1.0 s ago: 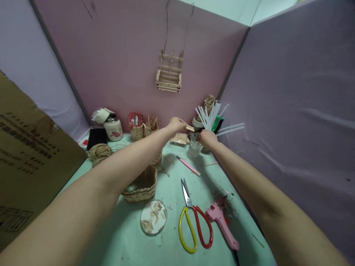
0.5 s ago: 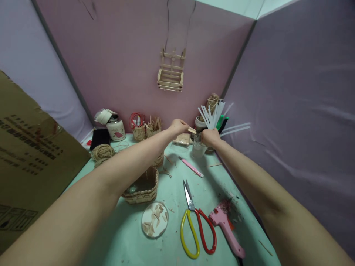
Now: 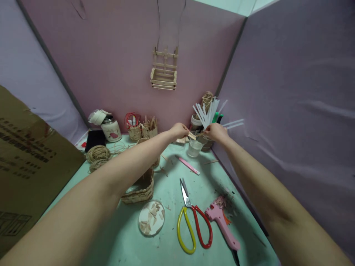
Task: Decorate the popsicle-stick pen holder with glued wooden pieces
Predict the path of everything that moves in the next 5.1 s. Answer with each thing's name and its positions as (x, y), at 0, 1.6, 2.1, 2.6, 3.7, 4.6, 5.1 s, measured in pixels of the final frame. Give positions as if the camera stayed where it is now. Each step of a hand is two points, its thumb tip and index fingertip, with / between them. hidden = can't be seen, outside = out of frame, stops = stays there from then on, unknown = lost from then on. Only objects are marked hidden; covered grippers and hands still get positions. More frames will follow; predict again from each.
short popsicle-stick piece: (192, 136) hidden hidden hidden (180, 150) (97, 223) (97, 223)
small flat wooden piece: hidden hidden hidden hidden (180, 144) (112, 231) (112, 231)
left hand: (189, 135)/(191, 134) (207, 133)/(206, 133) unknown
right hand: (205, 132)/(205, 133) (219, 139)/(215, 137) (220, 143)/(216, 142) (220, 147)/(217, 147) (210, 196)/(208, 189) (191, 227)/(198, 228) (188, 221)/(197, 225)

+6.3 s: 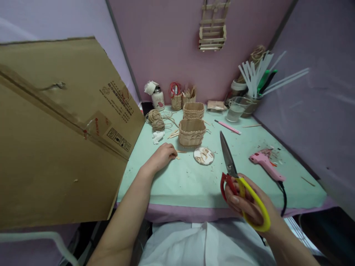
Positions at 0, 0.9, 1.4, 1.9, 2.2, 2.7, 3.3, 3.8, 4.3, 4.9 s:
scissors with yellow and red handles: (236, 181) (224, 195) (226, 202) (245, 199) (245, 178) (244, 175) (245, 176) (250, 176) (247, 176) (242, 199)
small flat wooden piece: (176, 157) (195, 167) (209, 179) (216, 182) (224, 189) (224, 190) (224, 190) (226, 189) (228, 190) (220, 177)
left hand: (175, 155)/(177, 158) (198, 168)/(196, 166) (210, 180)/(208, 178) (220, 181)/(216, 179) (226, 190)/(222, 187) (229, 193)/(224, 190) (230, 195)/(224, 189) (231, 188)/(224, 189) (230, 193)/(227, 193) (223, 177)/(220, 175)
right hand: (229, 194)/(234, 188) (216, 207)/(222, 200) (221, 215)/(228, 209) (233, 207)/(242, 205) (230, 187)/(234, 183) (227, 187)/(232, 181) (230, 186)/(235, 180) (231, 181)/(240, 181) (230, 187)/(236, 182) (232, 204)/(241, 205)

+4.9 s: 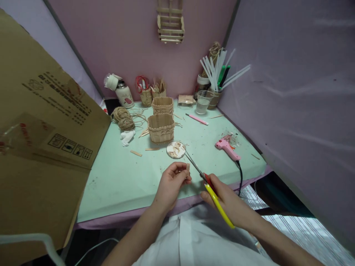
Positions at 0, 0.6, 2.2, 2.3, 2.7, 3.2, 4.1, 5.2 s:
scissors with yellow and red handles: (208, 185) (215, 191) hidden hidden (235, 199) (234, 199) (230, 195) (239, 200)
small flat wooden piece: (188, 169) (200, 172) (223, 182) (221, 179) (218, 178) (216, 178) (213, 175) (213, 176)
left hand: (190, 168)/(188, 168) (203, 172)/(200, 173) (225, 185)/(226, 184) (224, 181)/(224, 181) (222, 178)/(220, 180) (219, 177)/(218, 179) (216, 174)/(214, 177) (217, 176)/(213, 177)
right hand: (200, 191)/(208, 191) (206, 195)/(213, 202) unknown

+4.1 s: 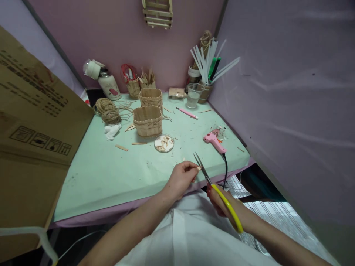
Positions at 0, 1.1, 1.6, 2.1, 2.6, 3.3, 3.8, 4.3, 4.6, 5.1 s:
scissors with yellow and red handles: (214, 186) (221, 191) (218, 193) (218, 194) (220, 189) (219, 187) (214, 187) (214, 187) stops
small flat wooden piece: (199, 168) (198, 169) (197, 170) (197, 170) (197, 168) (190, 158) (196, 159) (200, 163) (201, 165) (201, 160)
left hand: (201, 167)/(200, 170) (201, 169)/(198, 170) (199, 172)/(200, 173) (198, 172)/(200, 173) (202, 167)/(199, 169) (197, 162)/(191, 155) (199, 161)/(194, 160) (201, 165)/(198, 164) (202, 165)/(198, 164) (203, 164)/(202, 168)
right hand: (206, 188)/(214, 202) (214, 192)/(221, 206) (210, 196)/(217, 204) (209, 198)/(219, 205) (211, 192)/(218, 199) (209, 191)/(210, 194) (206, 191)/(211, 198) unknown

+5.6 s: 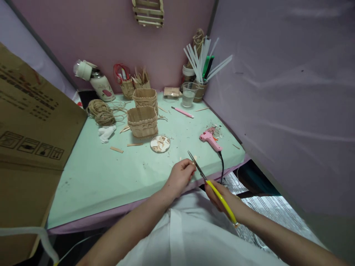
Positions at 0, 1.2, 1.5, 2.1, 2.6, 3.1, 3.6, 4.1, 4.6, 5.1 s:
scissors with yellow and red handles: (209, 183) (207, 185) (208, 183) (206, 173) (208, 166) (206, 165) (201, 172) (204, 168) (204, 156) (208, 153)
small flat wooden piece: (195, 161) (197, 163) (194, 163) (193, 162) (192, 162) (191, 162) (190, 162) (190, 168) (190, 167) (189, 164)
left hand: (195, 167)/(195, 171) (196, 169)/(196, 174) (194, 170)/(194, 174) (194, 161)/(192, 165) (179, 160)/(184, 157) (161, 140)/(165, 138) (189, 158)/(190, 163) (190, 159)/(191, 165) (188, 165)/(190, 174) (188, 162)/(187, 162)
right hand: (200, 185)/(210, 195) (199, 189)/(208, 194) (201, 187)/(211, 196) (200, 171)/(209, 185) (204, 166)/(211, 179) (201, 165)/(209, 179) (191, 174)/(202, 182) (193, 171)/(204, 179) (189, 164)/(197, 162) (189, 157)/(199, 160)

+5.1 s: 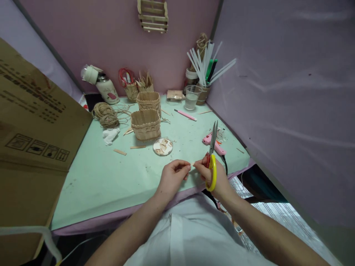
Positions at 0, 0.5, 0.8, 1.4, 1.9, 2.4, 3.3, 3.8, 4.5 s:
scissors with yellow and red handles: (211, 157) (203, 171) (201, 184) (201, 184) (205, 186) (212, 171) (209, 165) (212, 173) (214, 193)
small flat wooden piece: (192, 168) (185, 168) (187, 167) (188, 167) (194, 170) (194, 172) (196, 176) (192, 174) (199, 172)
left hand: (191, 165)/(190, 166) (188, 161)/(185, 164) (187, 162)/(186, 163) (190, 163)/(188, 165) (194, 165)/(192, 167) (196, 164)/(193, 168) (194, 176)/(197, 180) (195, 173)/(194, 177) (200, 172)/(199, 175)
right hand: (193, 161)/(203, 164) (192, 176)/(201, 180) (192, 192)/(198, 190) (192, 188)/(198, 192) (196, 189)/(204, 194) (200, 176)/(209, 181) (196, 173)/(205, 172) (201, 181)/(210, 181) (207, 199)/(210, 203)

